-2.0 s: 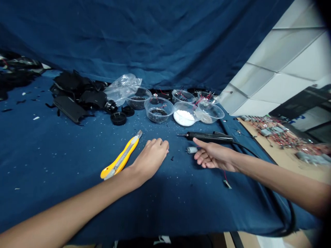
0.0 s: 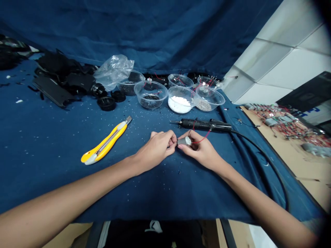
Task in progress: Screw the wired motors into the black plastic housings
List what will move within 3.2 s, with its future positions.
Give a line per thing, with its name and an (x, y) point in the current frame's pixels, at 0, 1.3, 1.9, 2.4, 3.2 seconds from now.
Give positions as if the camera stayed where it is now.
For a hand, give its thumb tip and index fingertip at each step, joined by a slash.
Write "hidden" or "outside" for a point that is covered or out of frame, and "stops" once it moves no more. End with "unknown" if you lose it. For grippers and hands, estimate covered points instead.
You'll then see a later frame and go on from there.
small silver motor with wires: (185, 141) (179, 136) (179, 137) (179, 137) (192, 132)
left hand: (175, 146)/(175, 144) (173, 142)/(170, 144) (172, 142)/(170, 145) (173, 146)/(173, 140) (188, 147)/(191, 150)
right hand: (178, 146)/(179, 142) (173, 141)/(183, 142) (173, 142)/(184, 142) (173, 142)/(179, 142) (192, 143)/(176, 123)

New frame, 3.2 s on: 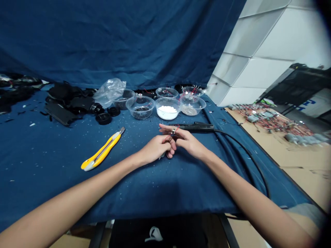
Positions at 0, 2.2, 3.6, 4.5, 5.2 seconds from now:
small silver motor with wires: (173, 135) hidden (165, 145) (162, 130) (161, 133)
round black plastic housing: (103, 118) (103, 118) (106, 118) (153, 127) (152, 133)
left hand: (172, 148)/(174, 150) (179, 137)/(171, 142) (110, 125)/(112, 122) (152, 134)/(150, 130) (151, 136)/(151, 133)
right hand: (173, 144)/(159, 129) (156, 131)/(160, 137) (166, 149)/(165, 145) (162, 135)/(162, 130) (166, 137)/(158, 130)

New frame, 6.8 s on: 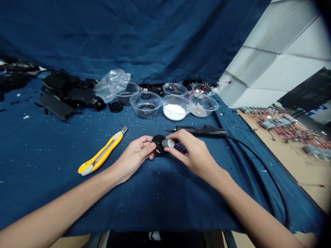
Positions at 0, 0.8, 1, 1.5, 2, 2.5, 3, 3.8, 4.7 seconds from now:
small silver motor with wires: (169, 143) (164, 142) (162, 143) (161, 138) hidden hidden hidden (171, 144) (174, 139)
round black plastic housing: (159, 144) (161, 138) (160, 138) (154, 132) (168, 146) (171, 149) (173, 156) (167, 137) (170, 133)
left hand: (159, 144)/(159, 144) (166, 147)/(160, 133) (165, 145)/(160, 133) (163, 142)/(156, 126) (182, 159)/(182, 128) (184, 162)/(181, 132) (181, 167)/(186, 139) (174, 150)/(169, 134) (179, 146)/(172, 134)
right hand: (168, 149)/(167, 142) (168, 140)/(165, 133) (167, 145)/(164, 134) (166, 142)/(164, 134) (171, 156)/(167, 150) (170, 155)/(171, 158) (170, 160)/(173, 160) (170, 145)/(169, 150) (178, 145)/(176, 127)

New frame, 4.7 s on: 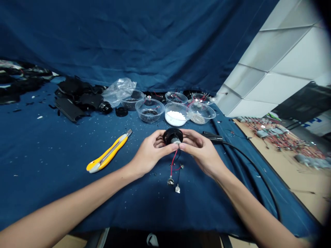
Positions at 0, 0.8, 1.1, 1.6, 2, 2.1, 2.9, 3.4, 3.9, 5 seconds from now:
small silver motor with wires: (176, 141) (175, 145) (173, 147) (172, 142) stops
round black plastic housing: (173, 136) (171, 145) (169, 144) (169, 147) (169, 145) (169, 145) (170, 145) (167, 145) (168, 144) (171, 143)
left hand: (180, 148)/(174, 137) (180, 146)/(178, 146) (177, 145)/(174, 144) (172, 140)/(169, 143) (167, 122)/(168, 125) (172, 111)/(173, 114) (132, 97)/(131, 98) (166, 93)/(162, 96) (175, 106)/(174, 105) (183, 90)/(183, 92)
right hand: (180, 147)/(178, 132) (179, 147)/(175, 143) (176, 147)/(175, 142) (173, 141)/(176, 144) (180, 138)/(180, 140) (181, 137)/(180, 141) (175, 149)/(169, 134) (174, 145)/(169, 139) (175, 147)/(169, 138) (178, 141)/(171, 140)

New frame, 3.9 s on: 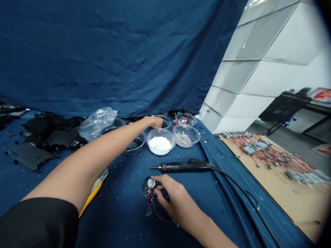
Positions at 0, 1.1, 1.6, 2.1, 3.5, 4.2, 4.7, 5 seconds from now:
small silver motor with wires: (151, 184) (151, 186) (150, 190) (148, 192) stops
round black plastic housing: (149, 188) (150, 192) (149, 201) (144, 206) (150, 205) (150, 205) (151, 203) (145, 203)
left hand: (160, 131)/(159, 130) (164, 117)/(164, 118) (134, 170)/(142, 157) (140, 191)/(141, 182) (149, 208)/(149, 205) (148, 207)/(150, 203) (146, 207)/(147, 204) (149, 210)/(146, 196)
right hand: (157, 191)/(150, 180) (159, 185)/(151, 184) (154, 197)/(155, 188) (154, 188)/(151, 177) (150, 192)/(149, 189) (150, 194)/(149, 189) (154, 198)/(154, 189) (161, 204)/(155, 197)

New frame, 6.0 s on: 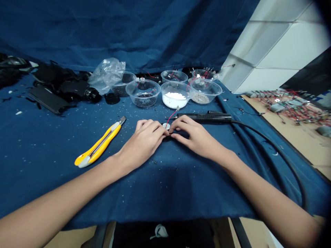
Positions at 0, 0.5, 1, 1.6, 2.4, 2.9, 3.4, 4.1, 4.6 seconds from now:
round black plastic housing: (167, 135) (167, 134) (167, 133) (166, 128) (169, 128) (168, 127) (168, 127) (168, 127) hidden
black corded electric screwdriver: (203, 118) (203, 118) (203, 118) (203, 118) (252, 79) (245, 100) (243, 100) (228, 106) (220, 110)
left hand: (166, 136)/(167, 136) (165, 137)/(167, 136) (166, 135)/(164, 135) (162, 130)/(165, 130) (168, 131)/(168, 131) unknown
right hand: (175, 135)/(169, 133) (173, 134)/(169, 133) (174, 133)/(169, 133) (203, 110)/(200, 123) (254, 67)/(262, 65) (240, 90)/(244, 91) (239, 89)/(242, 94) (228, 95)/(231, 98) (221, 98)/(223, 102)

